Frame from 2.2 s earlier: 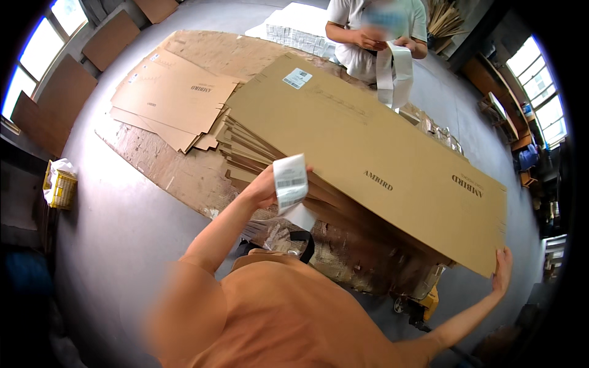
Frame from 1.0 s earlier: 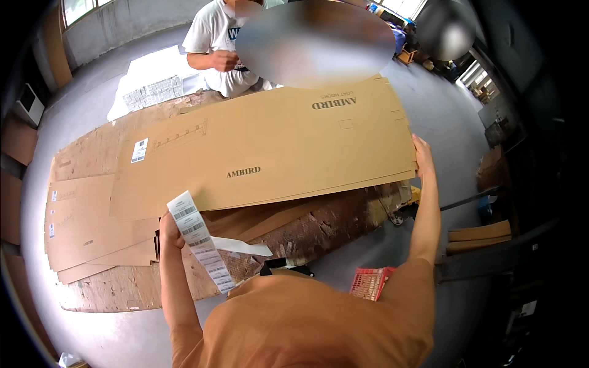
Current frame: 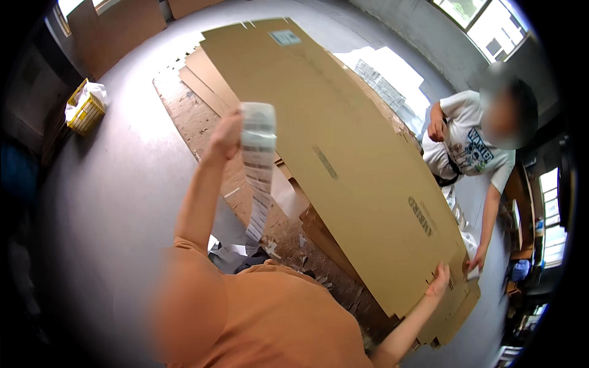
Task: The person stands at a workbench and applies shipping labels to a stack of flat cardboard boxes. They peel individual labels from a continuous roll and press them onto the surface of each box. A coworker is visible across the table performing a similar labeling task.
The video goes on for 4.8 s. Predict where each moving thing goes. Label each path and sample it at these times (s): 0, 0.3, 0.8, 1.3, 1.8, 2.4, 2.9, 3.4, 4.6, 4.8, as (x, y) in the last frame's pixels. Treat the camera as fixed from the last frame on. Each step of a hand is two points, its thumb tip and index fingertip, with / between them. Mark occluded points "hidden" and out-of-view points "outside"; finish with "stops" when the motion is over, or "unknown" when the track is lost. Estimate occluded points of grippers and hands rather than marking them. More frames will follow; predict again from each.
long white barcode label strip: (259, 161) (193, 181) (204, 190) (321, 210) (366, 220) (359, 222) (360, 223) (360, 224) (343, 226) (362, 222)
flat AMBIRD cardboard box: (354, 152) (291, 61) (258, 97) stops
left hand: (253, 115)/(259, 114) (172, 156)/(176, 141) (189, 179)/(193, 173) (336, 187)/(341, 182) (374, 204)/(374, 198) (364, 195)/(364, 190) (365, 196)/(364, 192) (364, 197)/(363, 192) (358, 212)/(347, 205) (375, 212)/(360, 205)
right hand: (440, 261)/(442, 254) (374, 136)/(378, 139) (305, 107)/(317, 101) (342, 204)/(349, 187) (394, 221)/(397, 218) (412, 180)/(410, 181) (407, 174)/(405, 176) (407, 175)/(418, 173) (370, 223)/(376, 215) (386, 223)/(391, 217)

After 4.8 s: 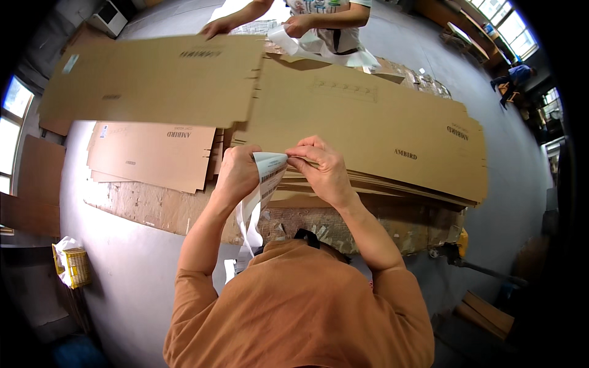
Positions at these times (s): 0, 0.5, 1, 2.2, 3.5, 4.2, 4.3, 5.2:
long white barcode label strip: (269, 179) (288, 172) (293, 175) (268, 168) (333, 185) (178, 232) (178, 238) (244, 203)
flat AMBIRD cardboard box: (373, 124) (373, 124) (373, 124) (373, 124) (395, 130) (166, 97) (162, 100) (155, 135)
white barcode label: hidden (299, 97) (293, 85) (286, 83) (291, 86) (89, 99) (90, 99) (113, 102)
left hand: (275, 160)/(259, 165) (270, 147)/(259, 148) (273, 150)/(259, 153) (254, 140)/(250, 140) (327, 160)/(338, 166) (145, 225)/(135, 212) (146, 229)/(136, 216) (236, 172)/(235, 158)
right hand: (291, 161)/(290, 153) (314, 96)/(312, 98) (303, 81)/(304, 82) (459, 167)/(465, 169) (524, 204)/(521, 198) (254, 120)/(264, 107) (242, 121)/(251, 109) (254, 175)/(249, 163)

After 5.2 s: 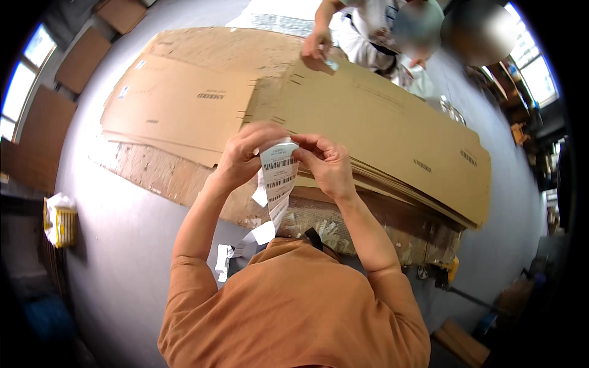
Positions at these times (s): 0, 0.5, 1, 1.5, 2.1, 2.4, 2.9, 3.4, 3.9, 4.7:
long white barcode label strip: (279, 177) (309, 156) (313, 167) (316, 167) (317, 166) (317, 168) (295, 156) (280, 185) (288, 184) (309, 173)
white barcode label: hidden hidden (330, 89) (325, 87) (326, 86) (326, 86) hidden hidden hidden (155, 60)
white barcode label: hidden hidden hidden hidden hidden hidden hidden hidden (390, 128) (335, 64)
left hand: (278, 146)/(280, 132) (314, 137)/(311, 132) (305, 144)/(306, 141) (306, 145)/(306, 142) (307, 145)/(307, 142) (308, 145)/(305, 142) (287, 138)/(286, 137) (283, 167)/(280, 157) (298, 150)/(294, 147) (307, 147)/(311, 144)
right hand: (295, 151)/(292, 139) (335, 134)/(334, 130) (341, 86)/(341, 87) (335, 82)/(336, 83) (336, 81)/(339, 83) (337, 81)/(344, 71) (320, 129)/(317, 111) (296, 169)/(290, 156) (359, 130)/(356, 128) (337, 80)/(336, 82)

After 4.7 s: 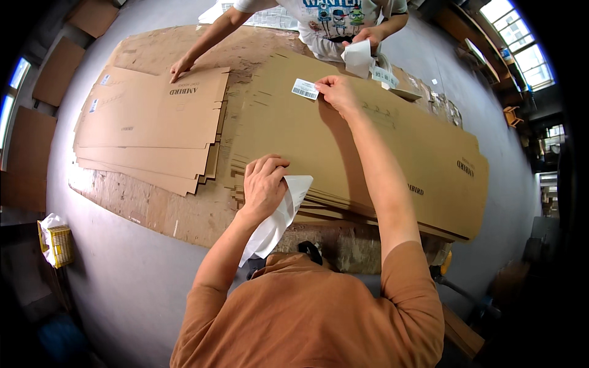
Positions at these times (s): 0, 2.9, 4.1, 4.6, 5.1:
long white barcode label strip: (283, 210) (127, 343) (303, 194) stops
right hand: (316, 86)/(315, 88) (472, 204)/(480, 209) (472, 210)/(477, 216) stops

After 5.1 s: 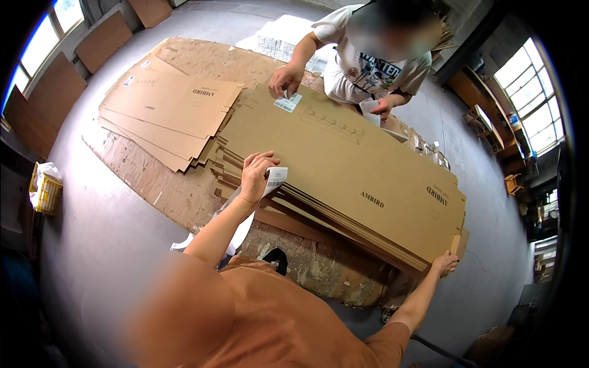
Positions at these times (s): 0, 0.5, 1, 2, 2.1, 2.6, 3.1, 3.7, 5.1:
long white barcode label strip: (273, 182) (268, 184) (290, 212) (193, 160) (171, 166) (159, 211) (174, 172) (229, 170) (241, 154)
flat AMBIRD cardboard box: (354, 161) (354, 161) (364, 172) (269, 98) (246, 79) (170, 90) (166, 106) stops
white barcode label: (285, 105) (285, 105) (279, 103) (182, 50) (152, 42) (139, 71) stops
left hand: (277, 169)/(274, 168) (277, 176)/(275, 171) (300, 202)/(307, 202) (187, 146)/(193, 143) (164, 149)/(169, 146) (137, 207)/(138, 195) (165, 158)/(167, 145) (240, 153)/(236, 147) (247, 141)/(244, 141)
right hand: (449, 253)/(453, 259) (453, 253)/(456, 258) (490, 273)/(488, 274) (438, 227)/(439, 224) (380, 178)/(383, 175) (204, 121)/(212, 119) (182, 164)/(180, 141) (240, 155)/(243, 145) (258, 130)/(259, 127)

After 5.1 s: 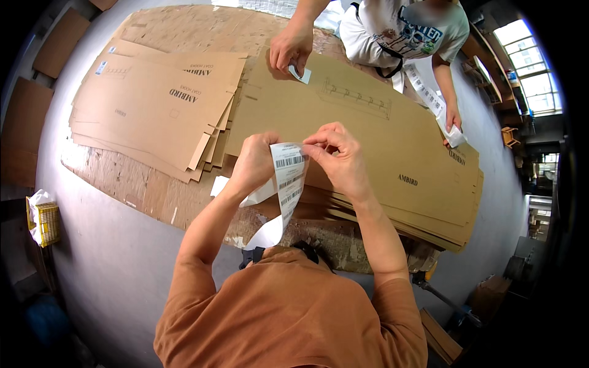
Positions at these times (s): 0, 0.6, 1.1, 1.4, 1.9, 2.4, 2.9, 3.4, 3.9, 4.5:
long white barcode label strip: (289, 177) (297, 187) stops
white barcode label: hidden (316, 93) (292, 87) (292, 88) (297, 91) (296, 90) (295, 94) (321, 124) (319, 122) (317, 120)
right hand: (310, 145)/(309, 141) (329, 90)/(328, 91) (304, 83)/(306, 85) (303, 85)/(304, 86) (310, 88)/(310, 89) (309, 86)/(310, 87) (308, 91)/(308, 92) (328, 114)/(326, 112) stops

